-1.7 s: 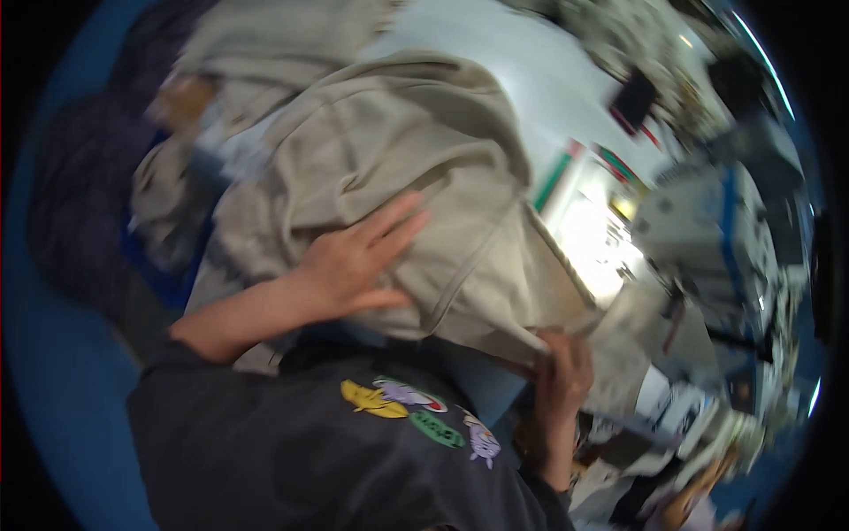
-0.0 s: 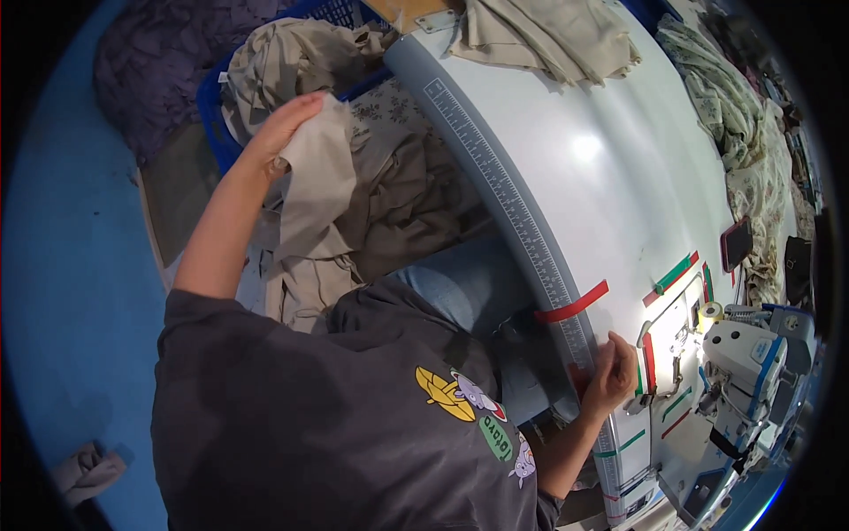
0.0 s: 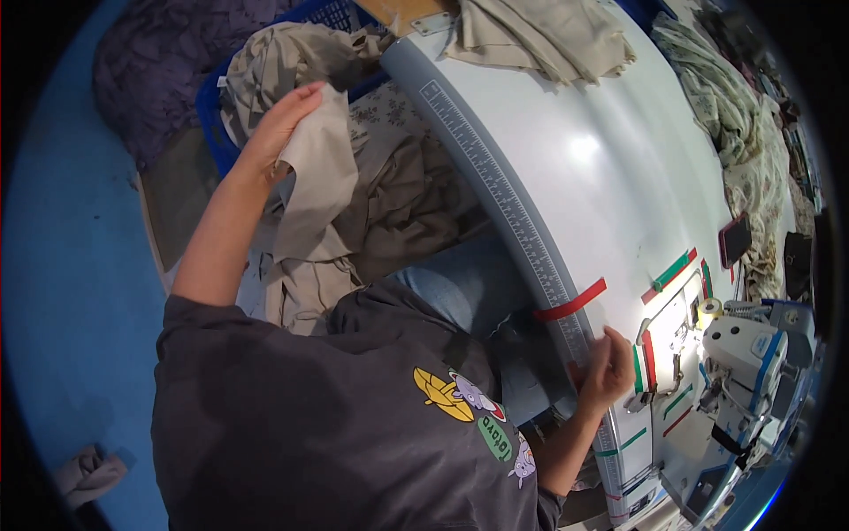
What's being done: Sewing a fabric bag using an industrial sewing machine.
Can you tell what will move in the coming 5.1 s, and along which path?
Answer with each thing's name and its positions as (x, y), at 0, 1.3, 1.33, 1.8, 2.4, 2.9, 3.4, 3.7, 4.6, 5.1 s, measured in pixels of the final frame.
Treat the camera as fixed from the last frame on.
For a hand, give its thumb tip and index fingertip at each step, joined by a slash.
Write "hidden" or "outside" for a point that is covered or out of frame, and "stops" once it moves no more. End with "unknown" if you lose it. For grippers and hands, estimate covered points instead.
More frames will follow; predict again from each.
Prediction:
beige fabric bag: (316, 179) (654, 143) (658, 142) (658, 278) (609, 248) (633, 193) (630, 215) (665, 217) (687, 142) (607, 149)
left hand: (318, 106)/(330, 100) (636, 196)/(661, 183) (634, 187)/(652, 178) (609, 413)/(615, 403) (535, 77)/(548, 89) (500, 40)/(552, 53) (642, 294)/(672, 272) (544, 124)/(535, 69) (398, 25)/outside (632, 209)/(660, 196)
right hand: (598, 337)/(599, 327) (678, 225)/(697, 208) (679, 228)/(700, 212) (637, 216)/(675, 193) (693, 308)/(694, 264) (730, 253)/(729, 232) (642, 321)/(671, 289) (741, 304)/(737, 282) (745, 236)/(746, 216) (670, 260)/(691, 233)

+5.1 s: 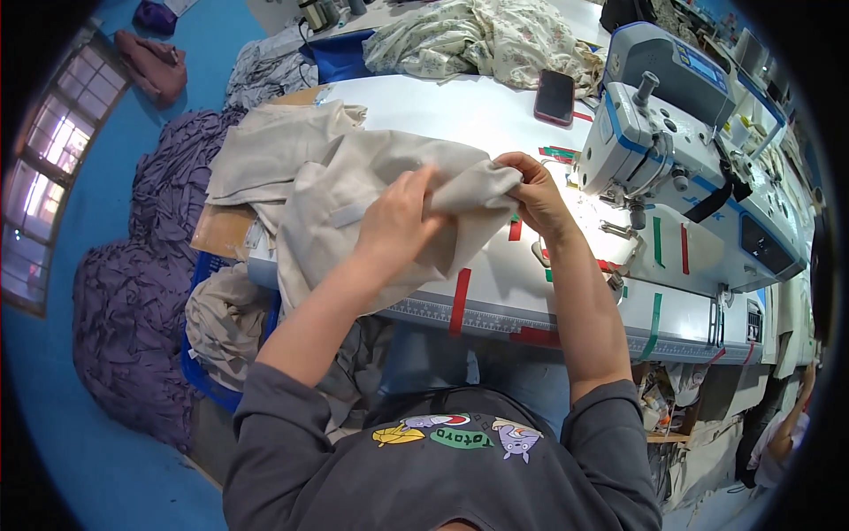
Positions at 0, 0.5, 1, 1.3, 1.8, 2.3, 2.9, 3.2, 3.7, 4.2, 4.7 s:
beige fabric bag: (371, 206) (423, 211) (407, 206) (443, 252) (468, 256) (475, 235) (469, 223) (483, 216) (480, 225) (477, 226) (479, 218)
left hand: (425, 211)/(429, 181) (411, 205)/(437, 146) (404, 49)/(427, 49) (507, 174)/(514, 169) (531, 217)/(534, 206) (544, 239)/(553, 216) (548, 281)/(562, 234) (561, 322)/(569, 291) (551, 296)/(548, 284) (550, 293)/(547, 282) (544, 272)/(529, 274)
right hand: (499, 194)/(490, 159) (490, 174)/(482, 166) (426, 214)/(429, 210) (463, 343)/(455, 343) (563, 281)/(557, 255) (583, 249)/(590, 231) (613, 261)/(617, 240) (598, 271)/(587, 255) (589, 259)/(590, 251) (583, 259)/(592, 258) (585, 250)/(589, 249)

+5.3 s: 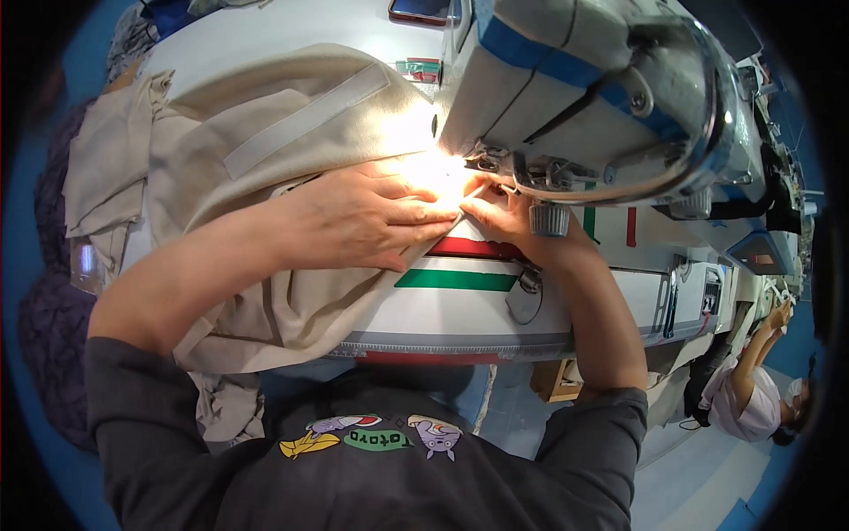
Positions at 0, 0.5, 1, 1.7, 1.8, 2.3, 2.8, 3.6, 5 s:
beige fabric bag: (299, 192) (305, 220) (306, 229) (308, 265) (312, 294) (302, 246) (318, 280) (322, 272) (315, 261)
left hand: (400, 260)/(445, 221) (438, 268)/(453, 206) (458, 258)/(462, 198) (313, 263)/(346, 202) (258, 271)/(286, 223) (365, 265)/(391, 244) (396, 268)/(436, 229) (412, 256)/(456, 216) (394, 190)/(405, 170)
right hand: (461, 208)/(476, 194) (490, 198)/(496, 173) (496, 191)/(499, 162) (380, 412)/(350, 399) (427, 443)/(399, 439) (407, 431)/(406, 417) (425, 447)/(424, 438) (461, 286)/(445, 258) (437, 303)/(423, 298)

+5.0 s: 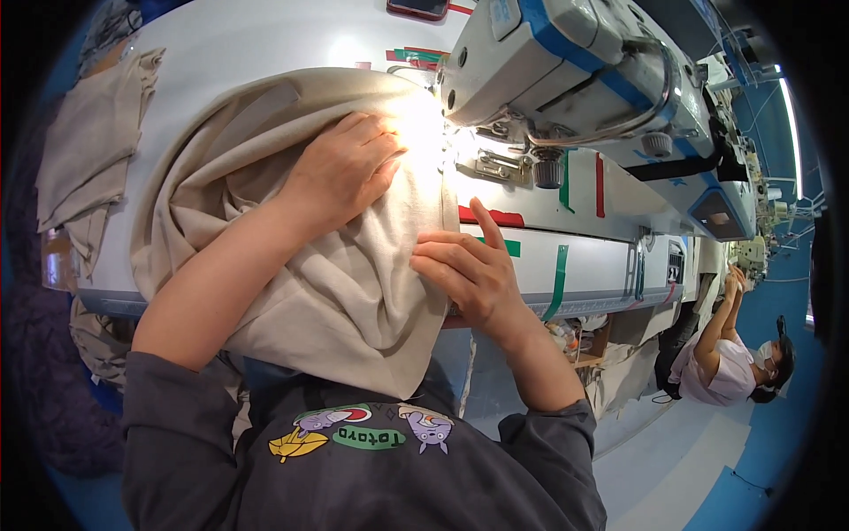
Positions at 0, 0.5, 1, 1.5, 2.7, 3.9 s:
beige fabric bag: (312, 232) (316, 220) (307, 203) (326, 231) (236, 212) (307, 252)
left hand: (389, 165)/(401, 146) (391, 143)/(405, 117) (385, 112)/(396, 86) (303, 312)/(311, 265) (280, 210)/(286, 194) (359, 262)/(380, 234)
right hand: (431, 270)/(420, 265) (430, 266)/(420, 259) (422, 268)/(421, 266) (417, 401)/(410, 393) (395, 395)/(381, 391) (395, 393)/(383, 384)

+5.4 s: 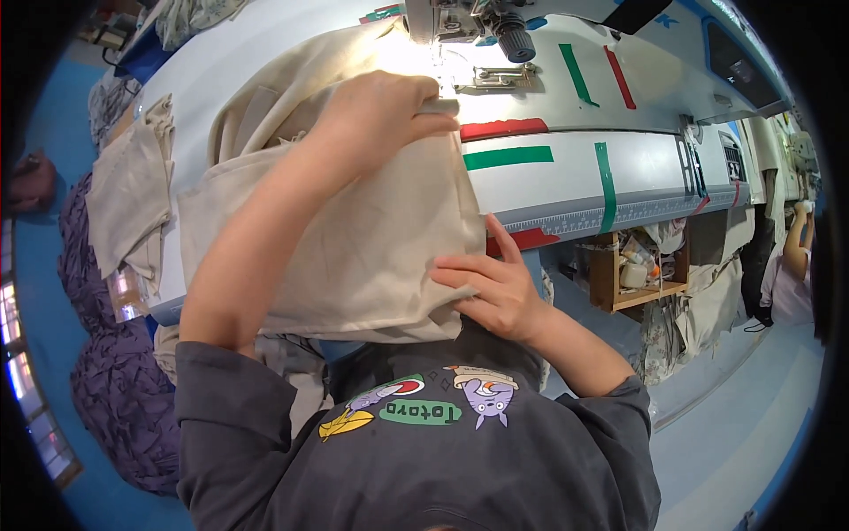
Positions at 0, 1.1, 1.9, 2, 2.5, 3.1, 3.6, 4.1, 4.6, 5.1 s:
beige fabric bag: (345, 199) (338, 194) (334, 185) (334, 184) (333, 176) (337, 164) (337, 153) (338, 133) (324, 123) (314, 117)
left hand: (457, 126)/(419, 113) (434, 111)/(428, 99) (427, 145)/(446, 118) (428, 144)/(445, 119) (429, 133)/(443, 113) (419, 117)/(441, 86) (412, 96)/(426, 71) (397, 64)/(409, 43) (433, 135)/(440, 117) (428, 126)/(435, 104)
right hand: (457, 304)/(468, 302) (468, 322)/(470, 318) (470, 216)/(489, 221) (469, 221)/(488, 225) (475, 209)/(491, 213) (480, 196)/(492, 196) (487, 211)/(495, 208) (486, 185)/(478, 172) (479, 180)/(475, 165) (468, 159)/(465, 153)

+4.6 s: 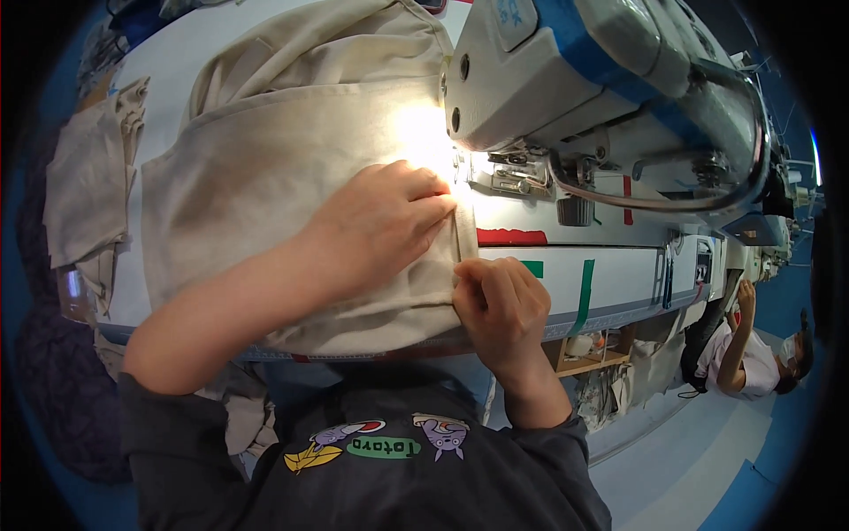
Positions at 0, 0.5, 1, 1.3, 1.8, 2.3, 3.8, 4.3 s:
beige fabric bag: (312, 179) (300, 167) (305, 170) (293, 168) (304, 177) (309, 191) (307, 166) (306, 155)
left hand: (429, 222)/(441, 204) (425, 209)/(439, 187) (180, 158)/(204, 116) (335, 291)/(359, 257) (397, 252)/(415, 220) (419, 247)/(436, 223) (412, 243)/(447, 220) (416, 218)/(449, 191)
right hand: (464, 278)/(467, 270) (457, 253)/(458, 253) (420, 334)/(431, 323) (398, 289)/(409, 261) (423, 366)/(413, 358) (452, 351)/(440, 342) (467, 313)/(464, 307) (471, 285)/(462, 272)

